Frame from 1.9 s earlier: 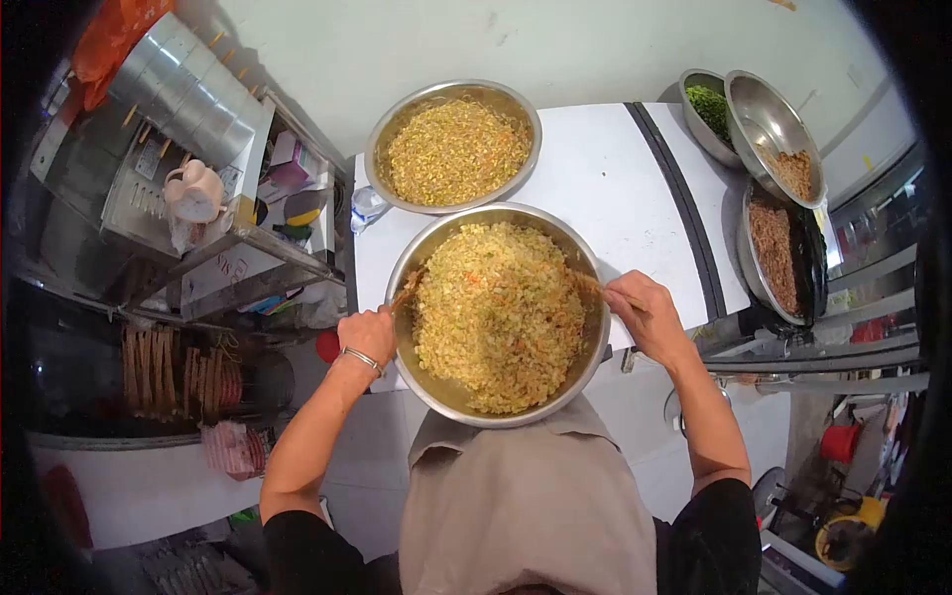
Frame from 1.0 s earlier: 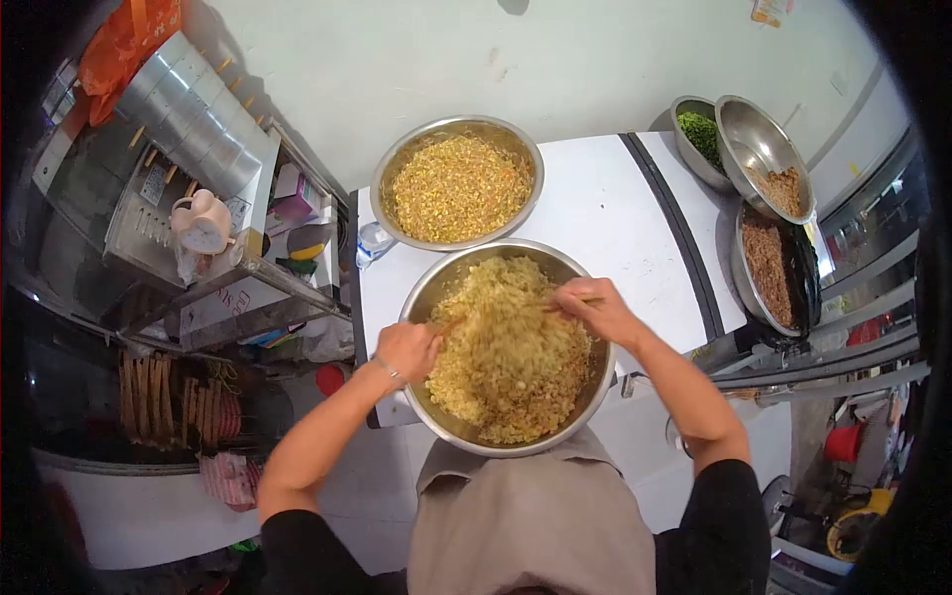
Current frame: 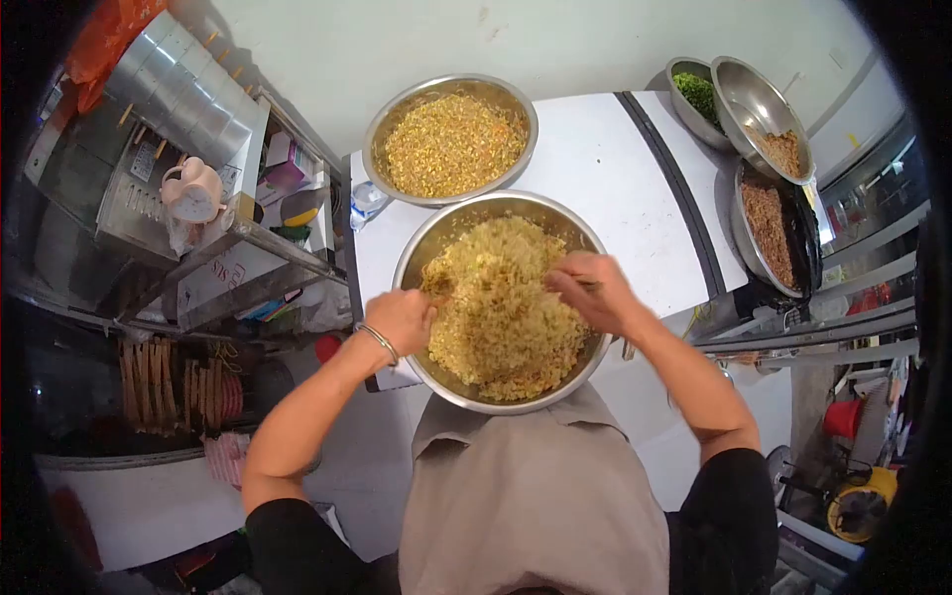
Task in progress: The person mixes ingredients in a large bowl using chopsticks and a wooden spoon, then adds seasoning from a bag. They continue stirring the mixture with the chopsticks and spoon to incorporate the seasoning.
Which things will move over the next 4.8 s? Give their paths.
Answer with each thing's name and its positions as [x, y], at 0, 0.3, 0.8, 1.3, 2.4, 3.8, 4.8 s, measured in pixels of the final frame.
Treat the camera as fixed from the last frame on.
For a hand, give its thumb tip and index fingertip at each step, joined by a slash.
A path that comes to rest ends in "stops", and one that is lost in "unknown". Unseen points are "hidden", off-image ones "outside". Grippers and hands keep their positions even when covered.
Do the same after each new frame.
pair of wooden chopsticks: [562, 286] [584, 292] [592, 284] [576, 268] [566, 288] [565, 292] [595, 325]
wooden spoon: [436, 299] [431, 321] [413, 335] [427, 319] [473, 369] [441, 354] [493, 401]
left hand: [425, 313]/[414, 317] [427, 329]/[422, 335] [401, 334]/[394, 338] [418, 328]/[411, 333] [469, 369]/[472, 381] [428, 370]/[419, 375] [484, 426]/[484, 410]
right hand: [557, 275]/[555, 282] [587, 278]/[581, 289] [592, 287]/[595, 294] [571, 272]/[577, 286] [563, 288]/[561, 302] [570, 298]/[569, 293] [606, 321]/[603, 325]

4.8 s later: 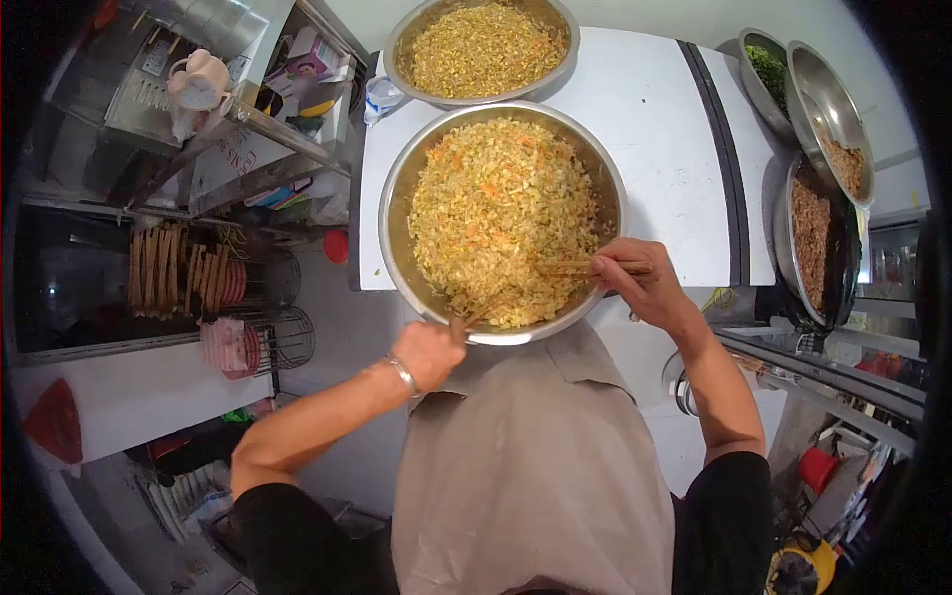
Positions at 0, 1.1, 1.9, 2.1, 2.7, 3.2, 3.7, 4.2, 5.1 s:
pair of wooden chopsticks: [586, 268] [576, 242] [551, 212] [559, 176] [581, 242] [547, 212] [570, 203] [560, 215] [570, 216]
wooden spoon: [460, 324] [463, 304] [420, 254] [391, 228] [455, 288] [390, 230] [417, 223] [423, 208] [429, 216]
left hand: [444, 349]/[448, 332] [455, 299]/[448, 310] [405, 268]/[401, 273] [375, 251]/[362, 256] [445, 292]/[446, 303] [370, 252]/[363, 256] [411, 230]/[408, 233] [412, 219]/[408, 221] [425, 231]/[418, 235]
right hand: [599, 266]/[596, 270] [570, 228]/[569, 251] [555, 193]/[551, 206] [571, 164]/[571, 170] [582, 227]/[574, 243] [555, 218]/[558, 215] [567, 196]/[564, 207] [576, 211]/[570, 212] [570, 204]/[565, 218]

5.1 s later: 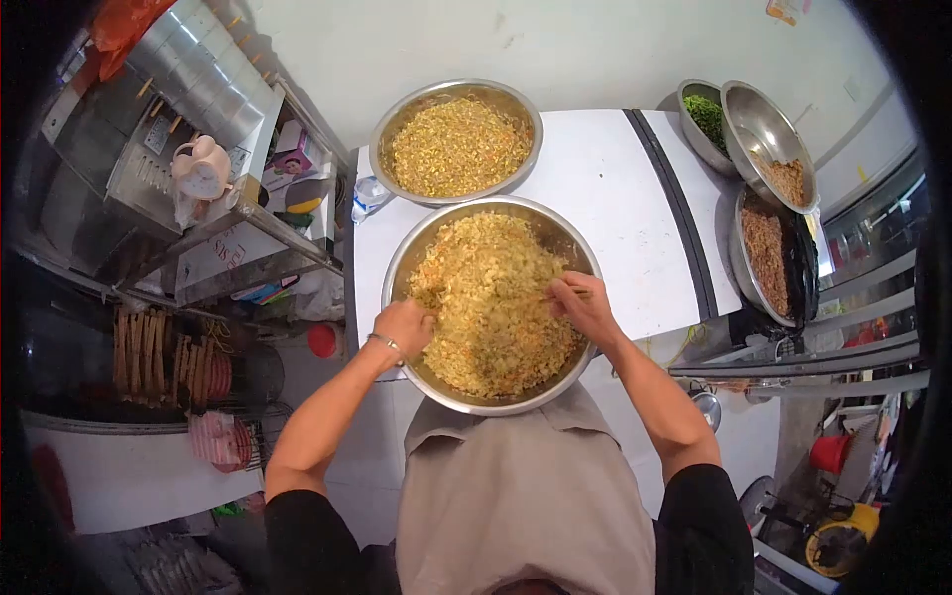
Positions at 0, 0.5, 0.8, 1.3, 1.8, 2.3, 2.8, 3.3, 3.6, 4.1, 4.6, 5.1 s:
pair of wooden chopsticks: [556, 293] [541, 264] [556, 241] [528, 251] [551, 264] [544, 249] [578, 277] [574, 277] [583, 290] stops
wooden spoon: [430, 308] [441, 283] [425, 264] [449, 264] [453, 271] [454, 261] [417, 287] [405, 289] [396, 297] [408, 315] [403, 323] [411, 293]
left hand: [429, 321]/[421, 326] [436, 295]/[438, 291] [422, 280]/[413, 283] [440, 281]/[435, 280] [445, 287]/[440, 283] [440, 276]/[435, 276] [407, 309]/[401, 311] [392, 307]/[380, 308] [384, 316]/[376, 318] [387, 333]/[385, 332] [387, 353]/[382, 350] [391, 314]/[389, 315]
right hand: [555, 283]/[552, 296] [546, 258]/[541, 268] [562, 243]/[560, 246] [534, 250]/[532, 250] [553, 257]/[548, 265] [548, 248]/[546, 249] [580, 270]/[574, 282] [579, 272]/[578, 275] [586, 286]/[584, 292] [579, 290]/[580, 294] stops

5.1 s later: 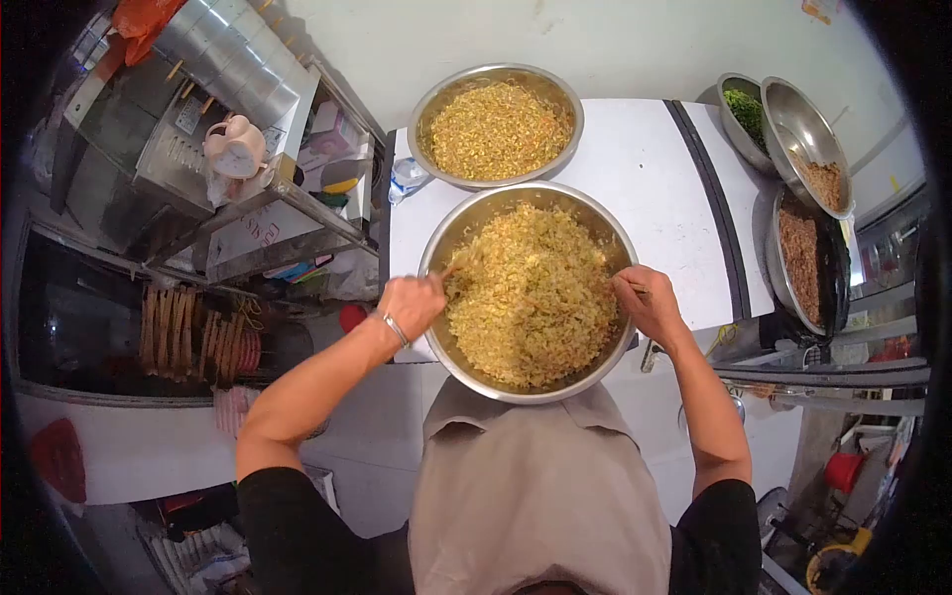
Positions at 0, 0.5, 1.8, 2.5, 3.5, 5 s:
pair of wooden chopsticks: [617, 287] [609, 280] [575, 247] [578, 266] [587, 304] [616, 288]
wooden spoon: [448, 275] [464, 275] [486, 261] [456, 292] [479, 353] [546, 370]
left hand: [426, 296]/[424, 296] [447, 292]/[434, 297] [477, 273]/[464, 275] [440, 299]/[429, 303] [473, 356]/[471, 361] [557, 387]/[546, 332]
right hand: [619, 283]/[618, 287] [614, 285]/[613, 284] [578, 246]/[576, 248] [577, 268]/[578, 279] [586, 292]/[581, 306] [560, 368]/[546, 378]

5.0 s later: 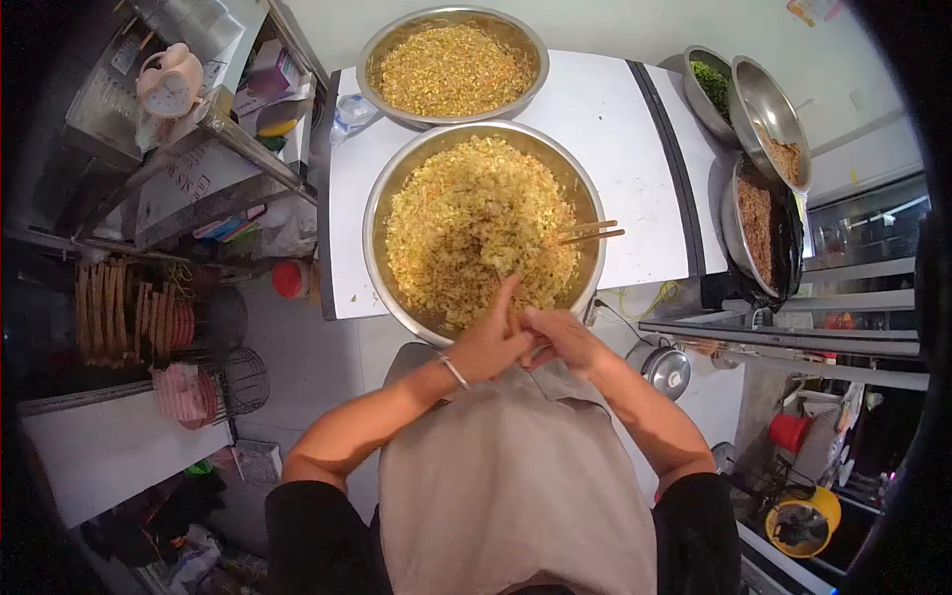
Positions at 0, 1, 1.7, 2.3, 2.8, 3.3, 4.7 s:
wooden spoon: [515, 318] [543, 305] [554, 298] [551, 298] [565, 304] [527, 249] [538, 299]
left hand: [530, 337]/[513, 277] [423, 327]/[419, 355] [422, 329]/[422, 353] [422, 328]/[419, 353] [424, 330]/[421, 354] [424, 329]/[422, 352] [395, 342]/[394, 363]
right hand: [531, 316]/[514, 327] [581, 316]/[558, 305] [585, 317]/[561, 304] [594, 308]/[565, 299] [578, 307]/[566, 298] [548, 260]/[538, 245] [555, 320]/[539, 292]

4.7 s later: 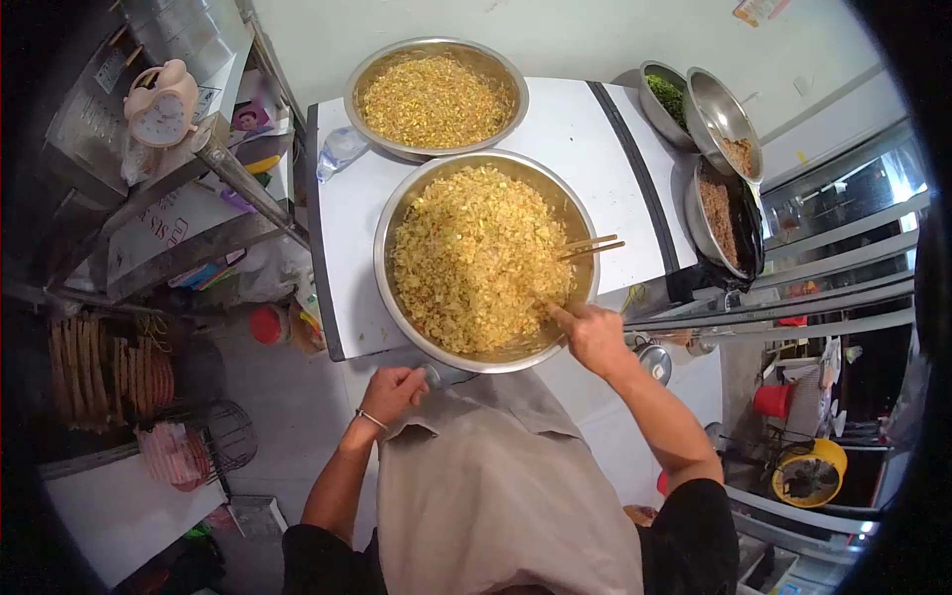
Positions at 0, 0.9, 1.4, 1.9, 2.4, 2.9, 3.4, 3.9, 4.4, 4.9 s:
blue and white seasoning bag: [341, 150] [341, 150] [318, 158] [300, 286] [352, 304] [371, 314] [372, 291] [355, 290] [358, 290] [366, 297]
left hand: [422, 371]/[421, 392] [373, 346]/[377, 330] [268, 370]/[270, 356] [272, 278]/[314, 268] [322, 284]/[350, 274] [335, 285]/[366, 278] [336, 286]/[360, 277] [313, 290]/[336, 275] [314, 285]/[339, 271] [327, 274]/[356, 267]
right hand: [571, 327]/[554, 304] [437, 215]/[420, 193] [323, 152]/[334, 151] [281, 271]/[288, 266] [350, 308]/[349, 304] [387, 317]/[379, 312] [380, 285]/[367, 281] [487, 213]/[459, 207] [559, 187]/[549, 178] [383, 307]/[373, 305]

